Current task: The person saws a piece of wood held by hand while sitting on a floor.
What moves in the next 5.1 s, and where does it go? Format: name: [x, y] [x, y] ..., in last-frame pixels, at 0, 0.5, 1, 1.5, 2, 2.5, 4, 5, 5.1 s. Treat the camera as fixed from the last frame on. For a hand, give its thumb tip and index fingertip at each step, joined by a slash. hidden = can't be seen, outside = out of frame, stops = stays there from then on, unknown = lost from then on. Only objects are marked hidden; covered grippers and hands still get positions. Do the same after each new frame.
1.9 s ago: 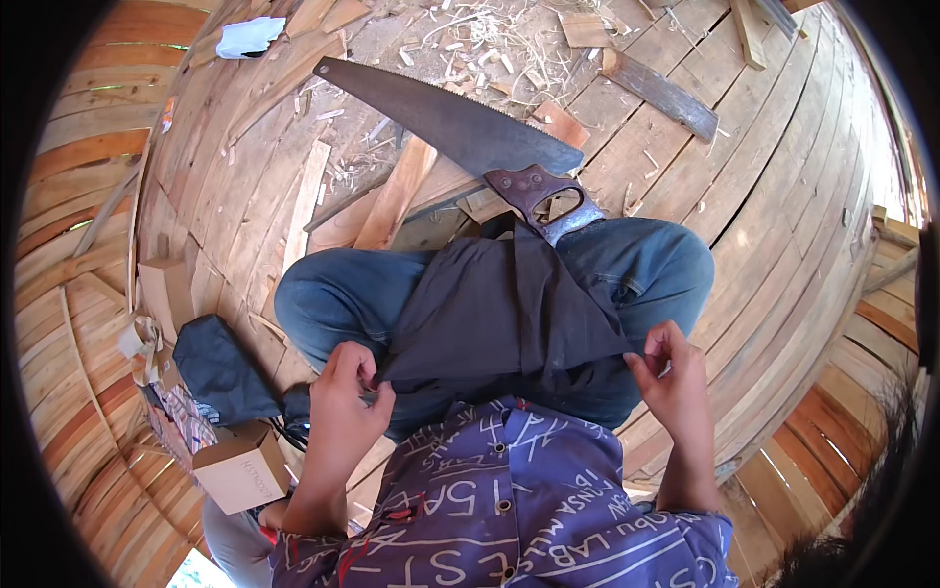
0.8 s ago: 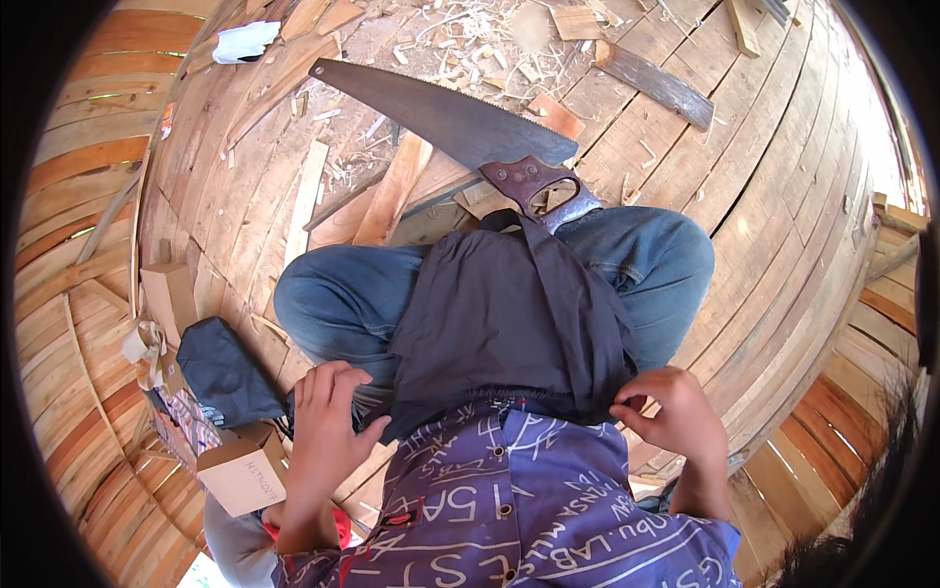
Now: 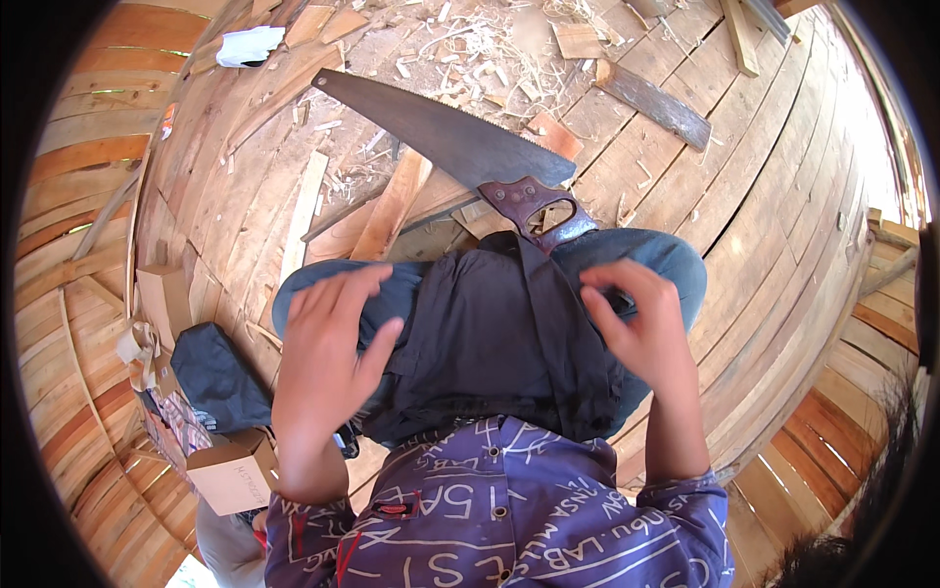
hand saw with brown handle: [464, 147] [455, 145] [448, 114] [452, 124] [437, 121] [420, 110] [445, 123] [454, 126] [466, 138]
narrow light-brown wooden plank: [392, 206] [392, 206] [396, 174] [400, 182] [401, 185] stops
left hand: [394, 329]/[384, 279] [431, 190]/[388, 171] [450, 183]/[402, 160] [448, 182]/[407, 160] [453, 181]/[414, 160] [454, 182]/[413, 159] [460, 183]/[423, 159] stops
right hand: [592, 296]/[594, 282] [532, 252]/[547, 236] [531, 198]/[564, 212] [569, 211]/[601, 230] [546, 191]/[572, 211] [536, 183]/[566, 204] [568, 208]/[587, 227] [557, 216]/[578, 235] [584, 241]/[604, 263]

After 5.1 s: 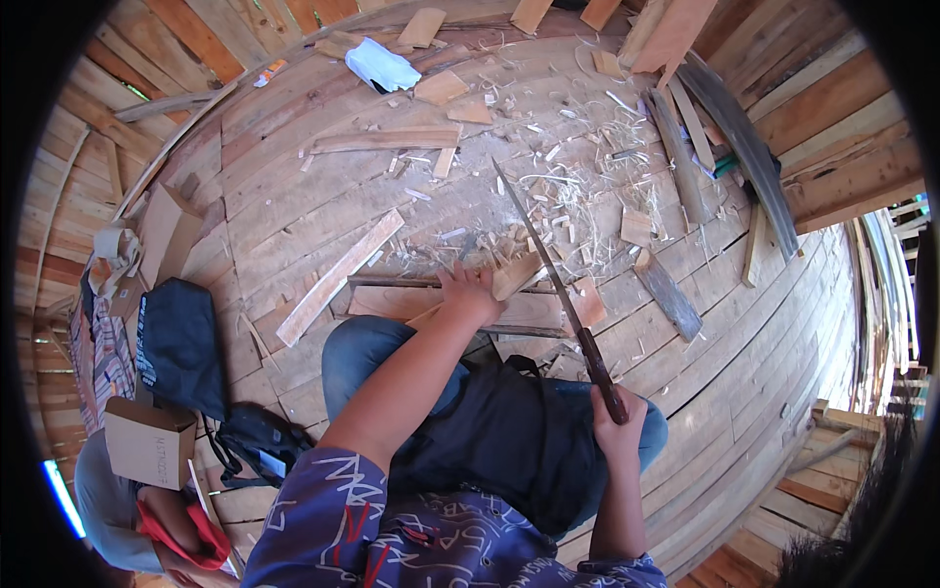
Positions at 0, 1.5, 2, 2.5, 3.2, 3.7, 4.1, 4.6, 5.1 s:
hand saw with brown handle: [560, 288] [578, 312] [582, 307] [579, 308] [568, 289] [572, 300] [555, 271] [590, 332] [555, 262]
right hand: [596, 389]/[604, 408] [626, 417]/[633, 437] [636, 398]/[643, 418] [630, 399]/[636, 423] [618, 384]/[626, 404] [620, 403]/[628, 422] [603, 358]/[613, 379] [634, 439]/[642, 459] [593, 338]/[601, 360]

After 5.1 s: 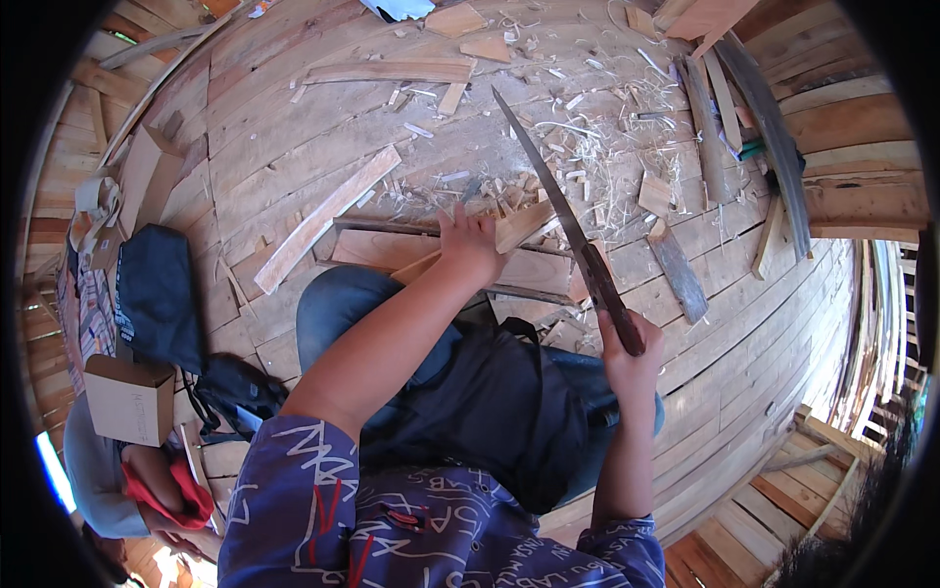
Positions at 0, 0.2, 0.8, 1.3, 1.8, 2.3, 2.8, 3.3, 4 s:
hand saw with brown handle: [570, 220] [575, 239] [596, 295] [566, 224] [607, 317] [617, 300] [579, 235] [624, 333] [590, 245]
right hand: [604, 312]/[609, 337] [609, 344]/[613, 366] [628, 414]/[634, 436] [603, 321]/[612, 345] [641, 442]/[647, 462] [670, 415]/[674, 439] [624, 322]/[631, 346] [667, 456]/[675, 481] [639, 329]/[645, 355]

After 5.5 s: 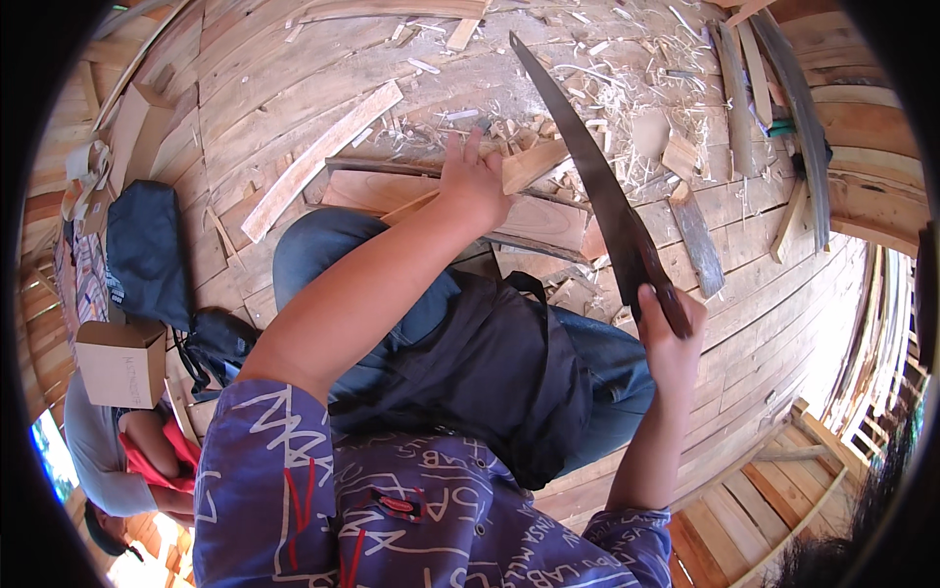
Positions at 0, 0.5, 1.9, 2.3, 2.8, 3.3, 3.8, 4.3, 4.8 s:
hand saw with brown handle: [605, 191] [610, 206] [665, 293] [661, 303] [665, 301] [667, 299] [638, 250] [662, 294] [650, 268]
right hand: [646, 295]/[652, 323] [649, 306]/[656, 332] [727, 426]/[720, 455] [717, 452]/[708, 476] [724, 441]/[712, 467] [723, 438]/[716, 463] [692, 373]/[693, 408] [718, 441]/[714, 469] [707, 395]/[707, 431]

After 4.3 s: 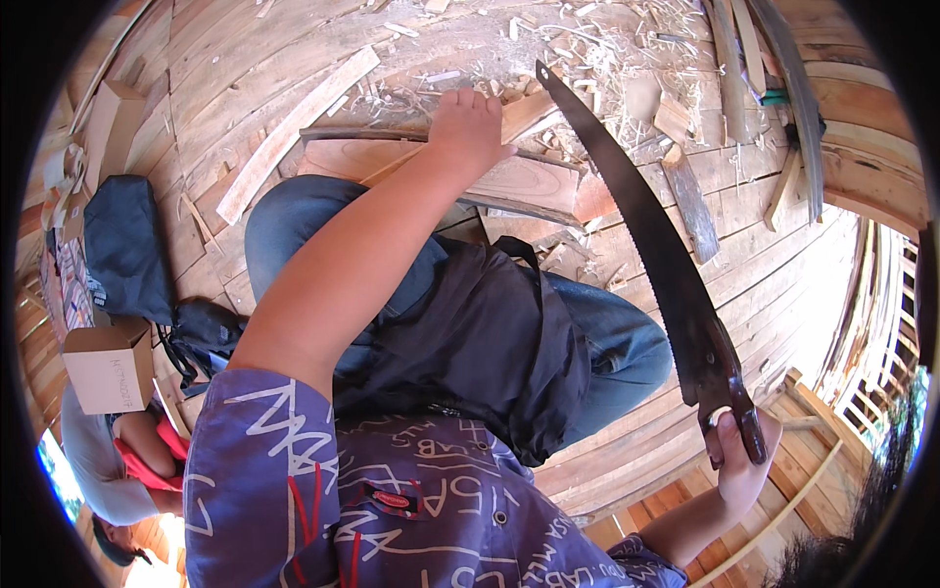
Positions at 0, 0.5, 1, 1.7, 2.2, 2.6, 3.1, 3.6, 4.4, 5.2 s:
hand saw with brown handle: [661, 257] [648, 229] [634, 201] [642, 219] [635, 205] [666, 273] [643, 195] [665, 280] [641, 220] [621, 172]
right hand: [725, 412]/[721, 441] [714, 364]/[714, 402] [699, 324]/[699, 360] [709, 350]/[707, 388] [695, 328]/[695, 362] [727, 436]/[720, 459] [714, 299]/[713, 334] [725, 439]/[719, 461] [705, 356]/[706, 388] [685, 273]/[688, 305]

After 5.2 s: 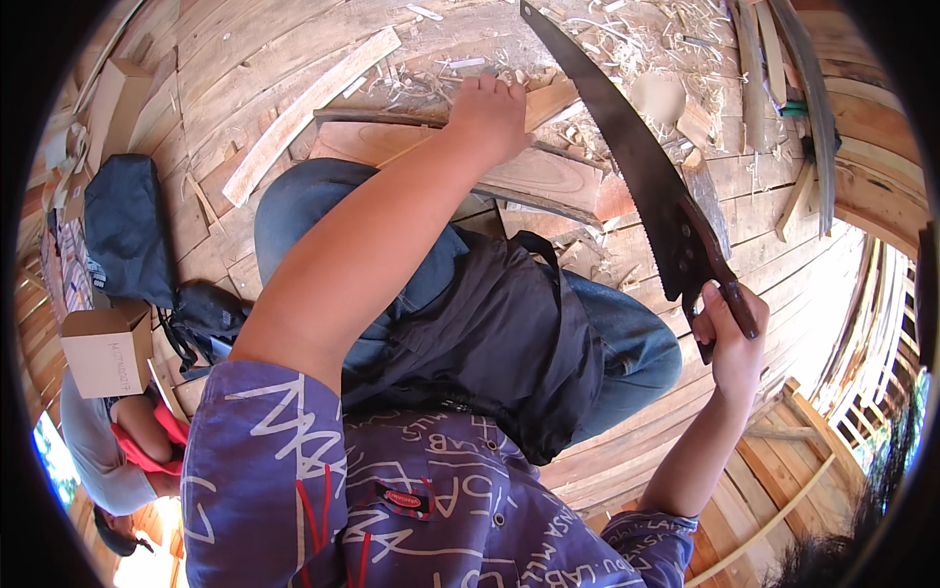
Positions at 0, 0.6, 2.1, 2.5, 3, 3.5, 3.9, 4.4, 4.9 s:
hand saw with brown handle: [649, 176] [650, 206] [610, 178] [610, 176] [609, 173] [607, 173] [608, 182] [658, 238] [678, 221]
narrow light-brown wooden plank: [491, 126] [498, 140] [488, 124] [492, 119] [490, 122] [488, 120] [495, 127] [564, 129] [564, 129]
left hand: [528, 136]/[504, 94] [536, 152]/[524, 113] [518, 138]/[496, 90] [517, 138]/[495, 92] [515, 139]/[495, 93] [513, 137]/[490, 92] [511, 143]/[489, 98] [558, 137]/[520, 85] outside
right hand: [706, 284]/[706, 315] [700, 337]/[695, 360] [625, 302]/[622, 324] unknown

